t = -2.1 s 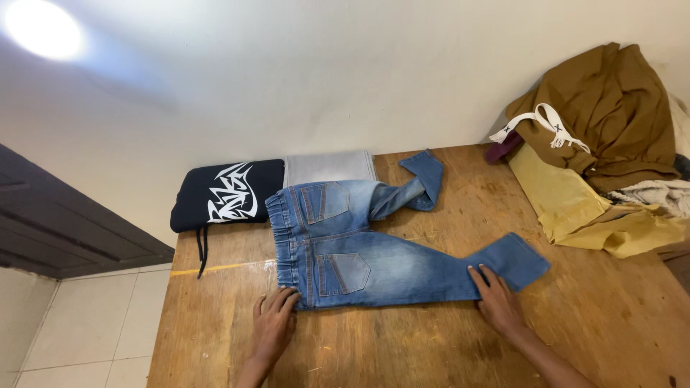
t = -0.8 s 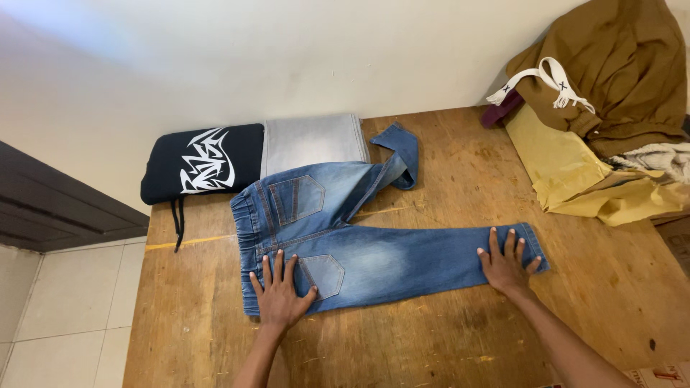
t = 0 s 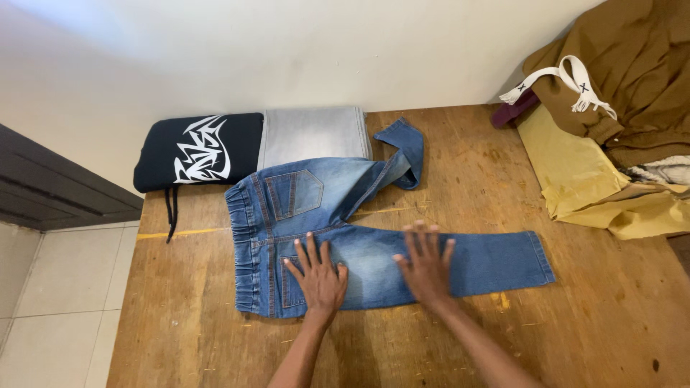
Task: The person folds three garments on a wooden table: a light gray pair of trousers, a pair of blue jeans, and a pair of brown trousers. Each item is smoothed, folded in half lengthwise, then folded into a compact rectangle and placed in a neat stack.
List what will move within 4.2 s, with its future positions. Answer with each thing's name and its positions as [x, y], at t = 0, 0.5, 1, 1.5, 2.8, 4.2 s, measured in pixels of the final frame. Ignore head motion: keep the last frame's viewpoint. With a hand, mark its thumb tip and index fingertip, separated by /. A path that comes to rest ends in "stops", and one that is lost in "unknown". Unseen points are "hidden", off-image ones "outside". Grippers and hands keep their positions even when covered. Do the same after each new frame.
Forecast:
blue jeans: [354, 239] [354, 239] [354, 244] [360, 251] [361, 277] [369, 275]
left hand: [341, 265]/[326, 243] [306, 275]/[295, 249] [311, 227]/[303, 199] [301, 244]/[292, 218] [309, 262]/[293, 234] [382, 243]/[364, 210]
right hand: [398, 258]/[411, 226] [461, 252]/[480, 228] [398, 164]/[398, 159] [501, 148]/[497, 146] [505, 204]/[523, 196] [473, 190]/[473, 161]

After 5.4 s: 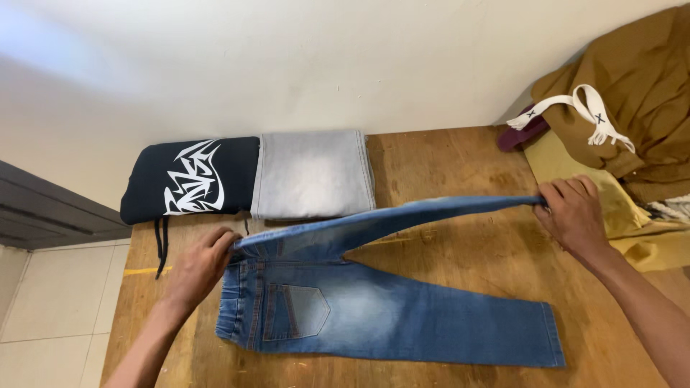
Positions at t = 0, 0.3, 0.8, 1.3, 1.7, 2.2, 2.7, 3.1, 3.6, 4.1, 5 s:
blue jeans: [372, 282] [387, 306] [379, 300] [375, 283] [377, 285] [377, 282] [380, 281] [380, 281] [380, 281] [380, 281] [371, 285]
left hand: [235, 250]/[238, 239] [235, 316]/[246, 300] [244, 327]/[249, 300] [230, 307]/[226, 291] [237, 339]/[241, 317] [240, 344]/[251, 313] [302, 299]/[288, 262] [367, 287]/[357, 254] [383, 297]/[374, 262] [376, 297]/[367, 263] [246, 285]/[244, 267]
right hand: [541, 209]/[542, 198] [551, 329]/[552, 309] [528, 318]/[523, 295] [550, 270]/[543, 254] [553, 293]/[541, 277] [555, 285]/[540, 258] [457, 272]/[463, 243] [402, 271]/[408, 242] [478, 252]/[490, 227] [492, 249]/[504, 224] [416, 279]/[421, 247]

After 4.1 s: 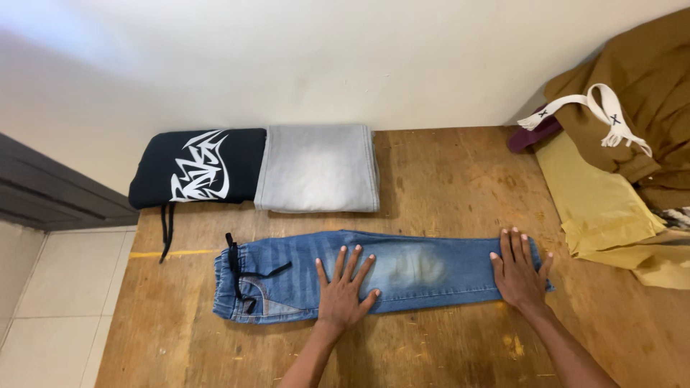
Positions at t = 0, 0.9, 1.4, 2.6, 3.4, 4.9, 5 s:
left hand: [375, 292]/[368, 258] [248, 272]/[247, 255] [247, 266]/[256, 247] [261, 309]/[269, 291] [319, 283]/[305, 254] [405, 284]/[394, 251] [447, 295]/[442, 261]
right hand: [493, 251]/[506, 227] [415, 276]/[422, 245] [521, 263]/[514, 243] [554, 285]/[539, 266] [492, 253]/[507, 226] [525, 272]/[540, 247] [529, 271]/[544, 242]

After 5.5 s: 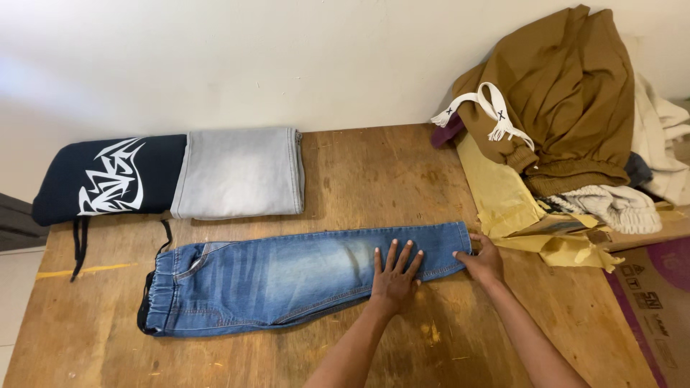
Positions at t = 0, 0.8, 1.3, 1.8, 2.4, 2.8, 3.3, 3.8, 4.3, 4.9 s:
blue jeans: [310, 274] [287, 280] [282, 281] [284, 279] [285, 280] [273, 284] [250, 286] [252, 290] [259, 287] [251, 290]
left hand: [420, 281]/[421, 251] [356, 244]/[355, 245] [341, 257]/[328, 238] [358, 272]/[346, 241] [346, 279]/[340, 261] [322, 268]/[332, 259] [284, 249]/[301, 256] [274, 262]/[271, 259] [298, 292]/[294, 258] [278, 300]/[275, 280]
right hand: [455, 253]/[471, 236] [347, 273]/[365, 234] [359, 258]/[364, 232] [378, 253]/[392, 224] [401, 259]/[410, 255] [379, 254]/[384, 252] [283, 267]/[295, 263] [300, 269]/[308, 248] [320, 267]/[330, 239] [349, 272]/[353, 275]

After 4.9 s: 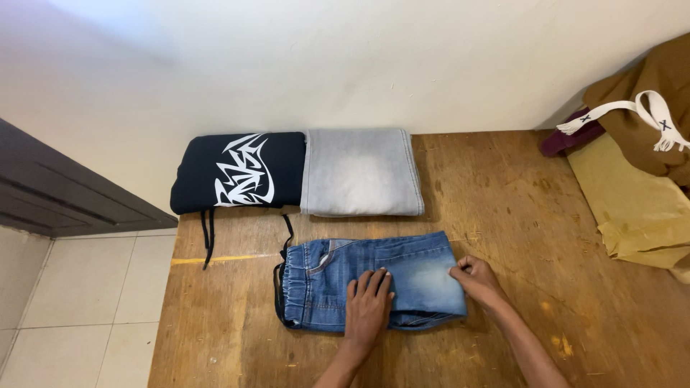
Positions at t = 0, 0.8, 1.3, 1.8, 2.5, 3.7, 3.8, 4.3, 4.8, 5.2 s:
blue jeans: [373, 282] [368, 288] [353, 289] [359, 291] [359, 291] [359, 291] [359, 291] [359, 291] [388, 287] [391, 271]
left hand: [392, 294]/[386, 274] [351, 249]/[352, 257] [333, 254]/[332, 259] [366, 270]/[363, 244] [362, 272]/[347, 243] [382, 278]/[372, 251] [383, 276]/[367, 247] [376, 272]/[355, 249] [368, 290]/[353, 285] [366, 271]/[354, 266]
right hand: [450, 270]/[453, 272] [349, 287]/[354, 278] [386, 271]/[388, 252] [367, 291]/[373, 256] [389, 262]/[401, 233] [401, 273]/[409, 245] [409, 272]/[420, 245] [420, 281]/[431, 255] [422, 294]/[440, 270] [430, 279]/[443, 253]

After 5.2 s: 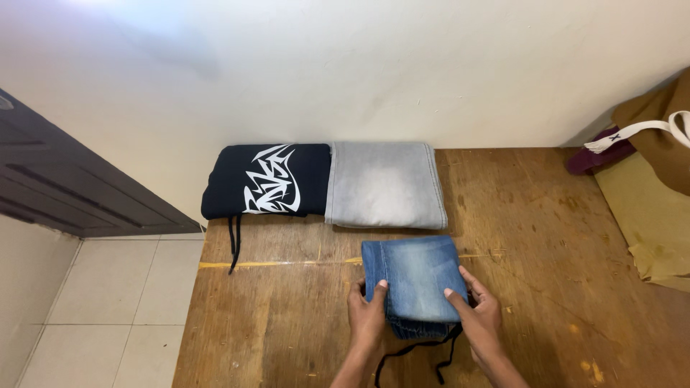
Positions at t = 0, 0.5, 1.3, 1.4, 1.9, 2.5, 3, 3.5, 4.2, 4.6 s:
blue jeans: [417, 283] [389, 167] [385, 165] stops
left hand: [384, 282]/[371, 277] [362, 189]/[351, 185] [383, 173]/[375, 150] [389, 182]/[381, 159] [371, 185]/[363, 163] [453, 200]/[418, 163] [527, 240]/[496, 196] [618, 236]/[594, 182] outside outside
right hand: [447, 292]/[460, 267] [425, 194]/[440, 172] [394, 183]/[401, 163] [393, 186]/[397, 166] [416, 184]/[422, 164] [523, 213]/[536, 177] [613, 248]/[626, 206] outside outside outside

